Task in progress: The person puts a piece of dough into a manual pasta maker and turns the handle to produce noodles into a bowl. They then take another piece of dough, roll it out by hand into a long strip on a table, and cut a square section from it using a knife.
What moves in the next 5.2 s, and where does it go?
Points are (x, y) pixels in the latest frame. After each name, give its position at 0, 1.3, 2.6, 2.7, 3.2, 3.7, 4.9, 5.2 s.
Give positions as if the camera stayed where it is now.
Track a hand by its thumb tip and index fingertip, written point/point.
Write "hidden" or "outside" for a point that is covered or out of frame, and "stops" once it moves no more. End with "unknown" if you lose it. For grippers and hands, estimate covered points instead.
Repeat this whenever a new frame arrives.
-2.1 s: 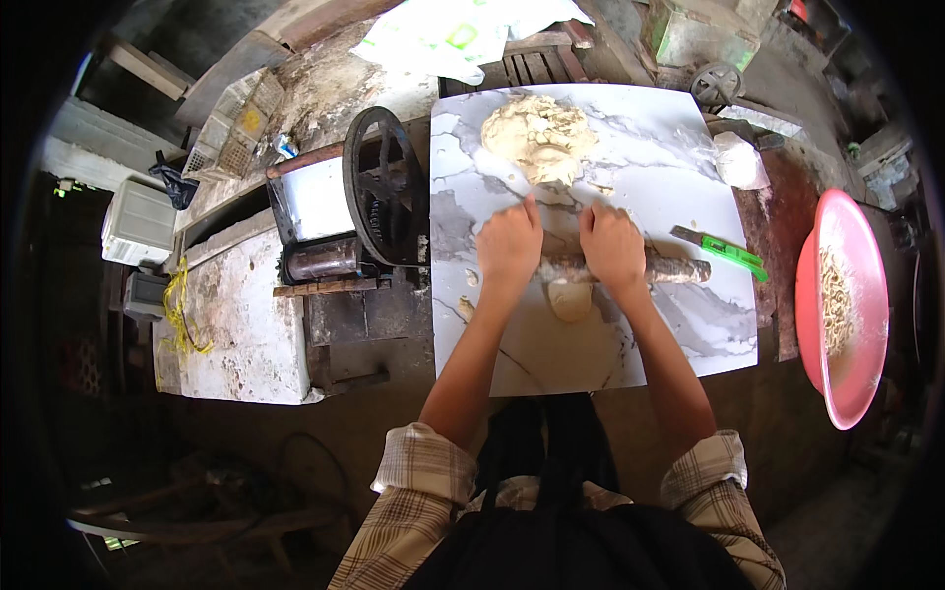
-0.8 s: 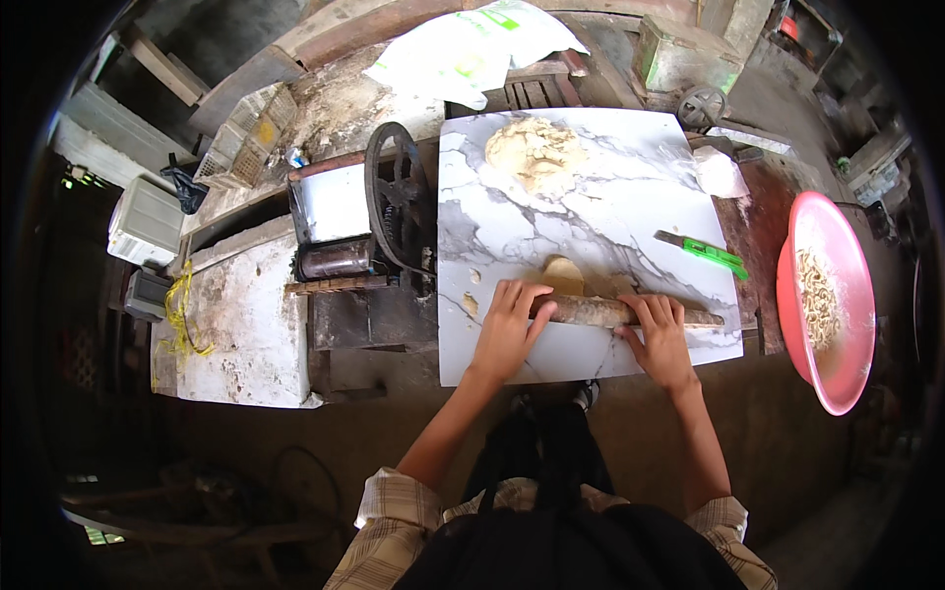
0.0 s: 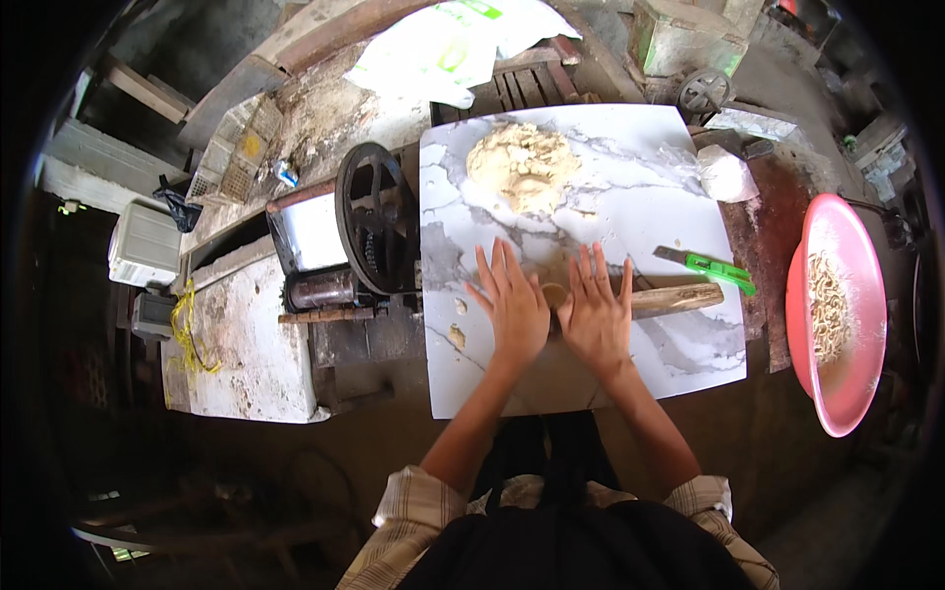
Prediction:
wooden rolling pin: (613, 304) (613, 303) (611, 289) (612, 302) (613, 340) (630, 308) (619, 338) (608, 312)
small flat piece of dough: (555, 304) (553, 304) (555, 314) (551, 315) (560, 310) (563, 322) (556, 311) (555, 312)
left hand: (532, 273)/(501, 241) (527, 280)/(505, 249) (530, 241)/(495, 213) (532, 261)/(499, 231) (538, 300)/(518, 260) (550, 224)/(510, 190) (559, 330)/(544, 298) (541, 304)/(535, 295)
right hand: (569, 293)/(578, 255) (561, 291)/(568, 259) (555, 253)/(567, 223) (555, 280)/(568, 246) (582, 346)/(588, 316) (589, 252)/(611, 213) (581, 351)/(579, 311) (589, 329)/(588, 297)

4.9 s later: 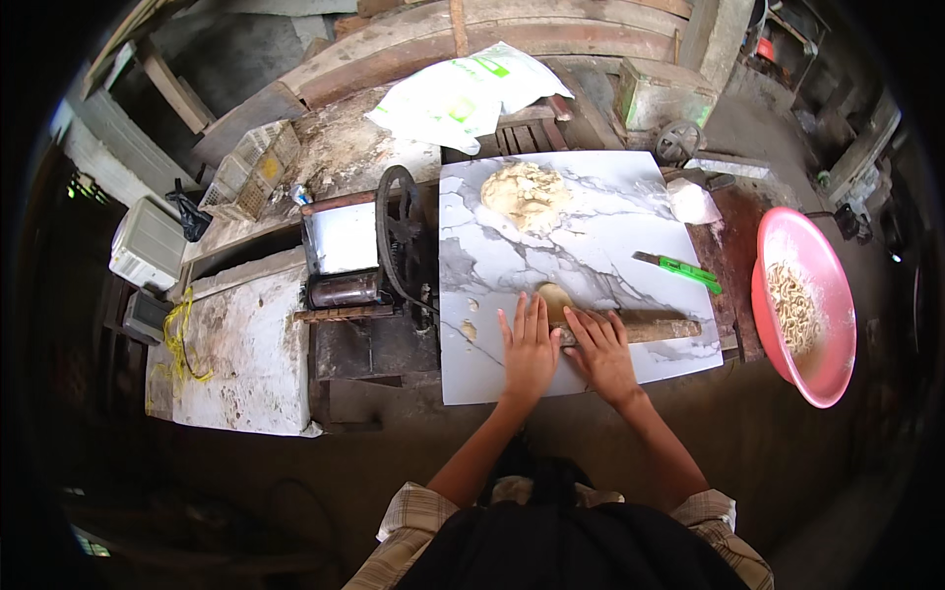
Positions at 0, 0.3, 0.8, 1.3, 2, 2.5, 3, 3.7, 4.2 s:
wooden rolling pin: (608, 333) (599, 312) (585, 313) (587, 303) (585, 313) (584, 310) (569, 286) (580, 303) (576, 291)
left hand: (557, 330)/(544, 302) (542, 307)/(537, 300) (518, 267)/(494, 254) (523, 246)/(494, 224) (519, 276)/(482, 261) (517, 286)/(516, 293) (515, 254)/(474, 237) (519, 277)/(480, 256) (515, 256)/(475, 240)
right hand: (576, 348)/(575, 309) (583, 329)/(582, 300) (556, 272)/(569, 258) (553, 262)/(570, 234) (548, 283)/(563, 250) (566, 326)/(570, 299) (535, 255)/(547, 236) (563, 286)/(575, 276) (586, 250)/(595, 228)

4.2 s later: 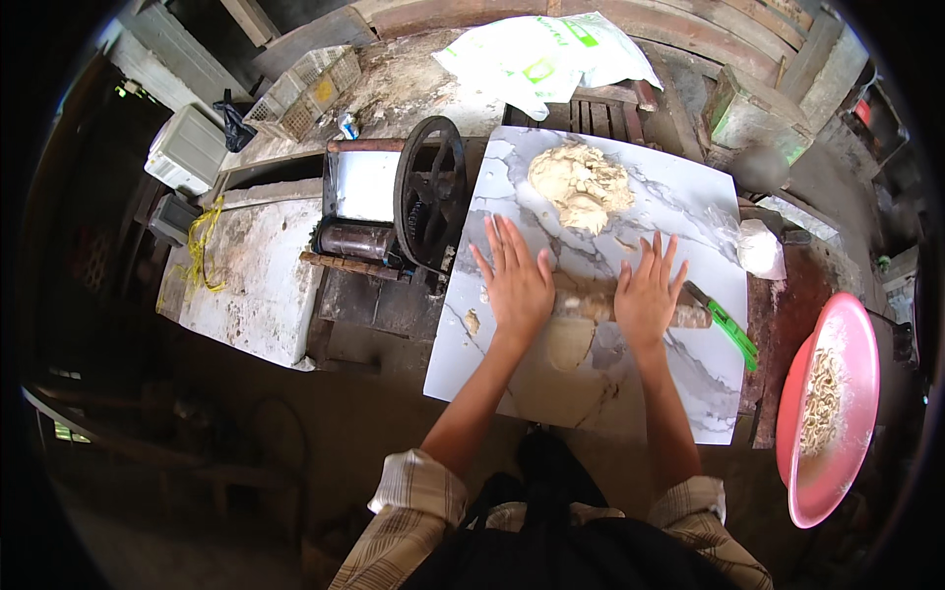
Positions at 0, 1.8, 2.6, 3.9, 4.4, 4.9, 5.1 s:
wooden rolling pin: (604, 307) (601, 305) (603, 302) (597, 316) (600, 308) (597, 305) (592, 332)
left hand: (546, 248)/(505, 217) (543, 257)/(513, 222) (538, 255)/(532, 254) (538, 285)/(506, 248) (540, 260)/(509, 224) (536, 236)/(500, 203) (534, 294)/(504, 254)
right hand: (630, 263)/(648, 241) (605, 267)/(630, 242) (600, 318)/(609, 287) (589, 281)/(619, 241) (590, 265)/(621, 225) (589, 249)/(625, 212) (582, 307)/(616, 266)

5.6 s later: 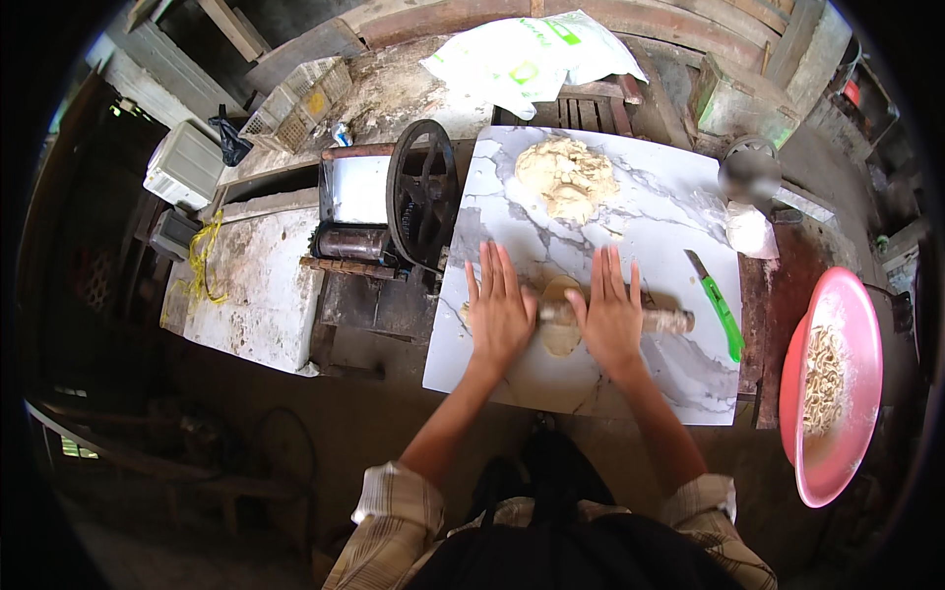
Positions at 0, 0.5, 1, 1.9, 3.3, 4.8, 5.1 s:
wooden rolling pin: (583, 316) (584, 310) (583, 308) (583, 344) (568, 307) (572, 318) (567, 300)
left hand: (523, 288)/(499, 245) (527, 283)/(508, 246) (526, 277)/(512, 245) (527, 347)/(517, 319) (509, 265)/(477, 243) (533, 298)/(514, 291) (522, 255)/(498, 248)
right hand: (572, 291)/(606, 251) (574, 285)/(598, 255) (578, 277)/(596, 253) (584, 361)/(589, 323) (565, 245)/(584, 229) (595, 284)/(602, 259) (582, 256)/(602, 231)

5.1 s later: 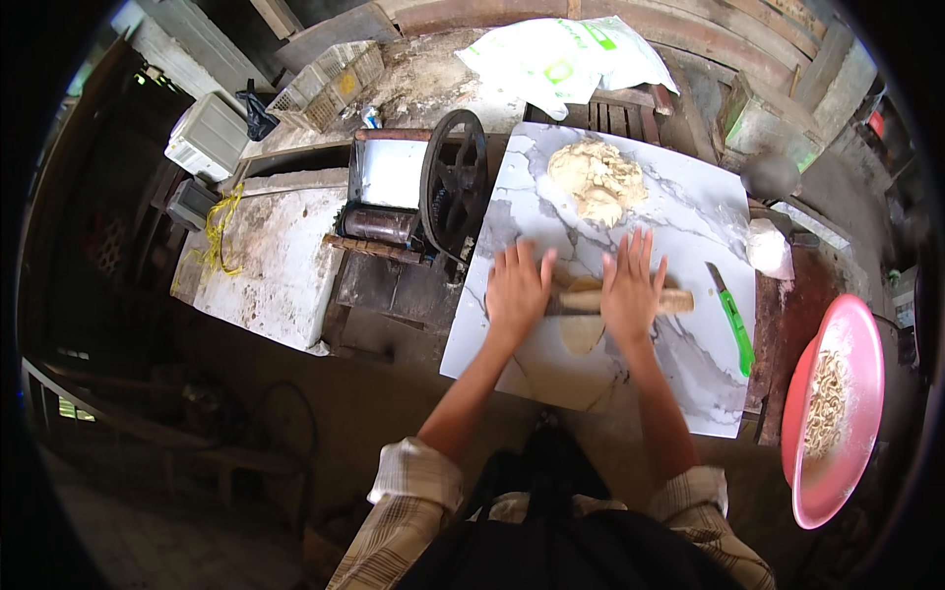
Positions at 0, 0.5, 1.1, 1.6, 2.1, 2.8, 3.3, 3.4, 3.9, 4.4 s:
wooden rolling pin: (589, 301) (591, 307) (591, 321) (590, 316) (596, 301) (586, 316) (590, 309) (587, 313) (600, 295) (606, 279)
left hand: (549, 253)/(527, 244) (552, 264)/(531, 252) (546, 298)/(526, 265) (549, 270)/(527, 229) (561, 237)/(548, 192) (546, 275)/(542, 230) (555, 261)/(558, 221) (550, 268)/(555, 241) (577, 248)/(566, 244) (596, 236)/(579, 233)
right hand: (607, 259)/(628, 238) (608, 267)/(624, 245) (607, 305)/(626, 275) (614, 290)/(633, 264) (626, 279)/(648, 260) (612, 315)/(635, 286) (617, 295)/(641, 275) (612, 304)/(635, 281) (637, 274)/(637, 288) (642, 250)/(643, 272)

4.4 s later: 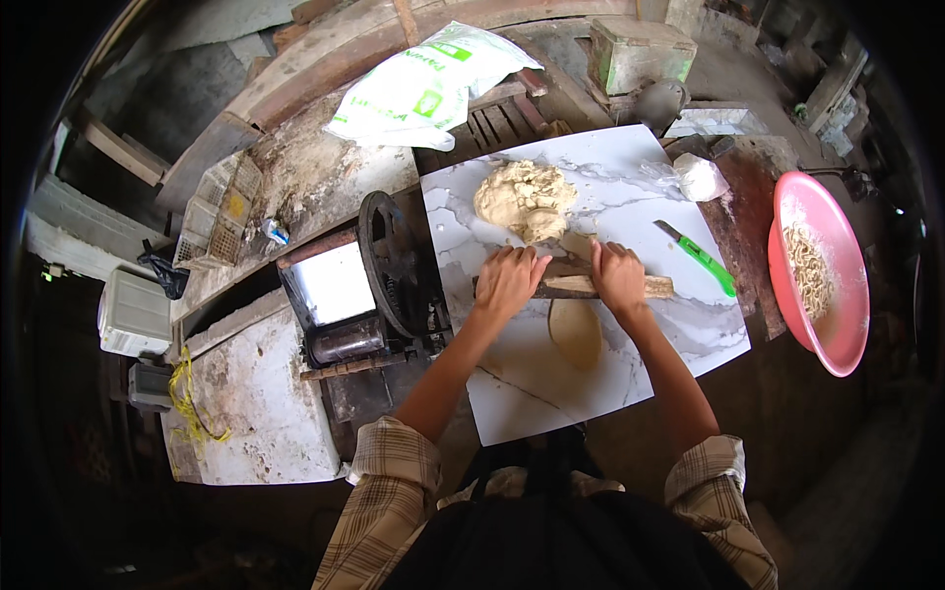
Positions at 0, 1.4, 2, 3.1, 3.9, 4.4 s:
wooden rolling pin: (574, 286) (593, 314) (593, 305) (600, 306) (612, 333) (607, 326)
left hand: (548, 255)/(530, 259) (556, 322)/(541, 300) (536, 277)/(522, 280) (537, 278)/(501, 253) (556, 347)/(527, 321) (545, 332)/(516, 302)
right hand: (592, 244)/(601, 261) (609, 327)/(609, 296) (560, 271)/(576, 261) (569, 269)/(579, 239) (587, 325)/(595, 299) (578, 305)/(587, 271)

